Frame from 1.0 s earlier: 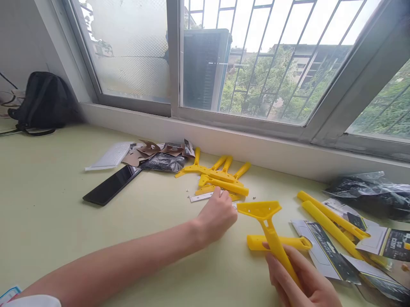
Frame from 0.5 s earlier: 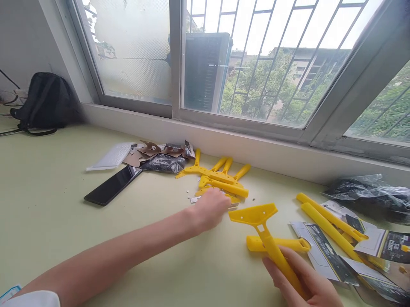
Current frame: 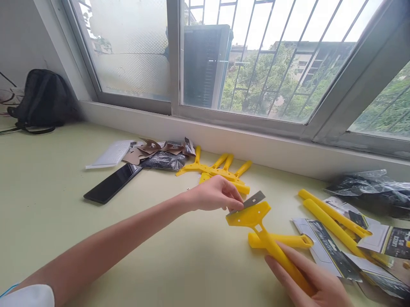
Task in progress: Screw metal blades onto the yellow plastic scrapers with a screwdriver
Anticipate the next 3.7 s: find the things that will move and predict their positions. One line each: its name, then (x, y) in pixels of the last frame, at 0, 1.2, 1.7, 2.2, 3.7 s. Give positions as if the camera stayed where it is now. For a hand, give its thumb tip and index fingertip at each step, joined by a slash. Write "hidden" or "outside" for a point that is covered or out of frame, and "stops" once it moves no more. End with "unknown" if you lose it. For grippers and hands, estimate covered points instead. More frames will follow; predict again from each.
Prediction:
yellow plastic scraper: (269, 243) (267, 247) (248, 259) hidden (248, 276)
metal scraper blade: (249, 202) (243, 214) (219, 235) (207, 258) (205, 262)
left hand: (244, 207)/(242, 207) (241, 217)/(240, 216) (219, 238)/(220, 241) (211, 260)/(211, 257) (229, 187)/(231, 184)
right hand: (269, 266)/(263, 244) (269, 266)/(263, 247) (262, 275)/(255, 256) unknown

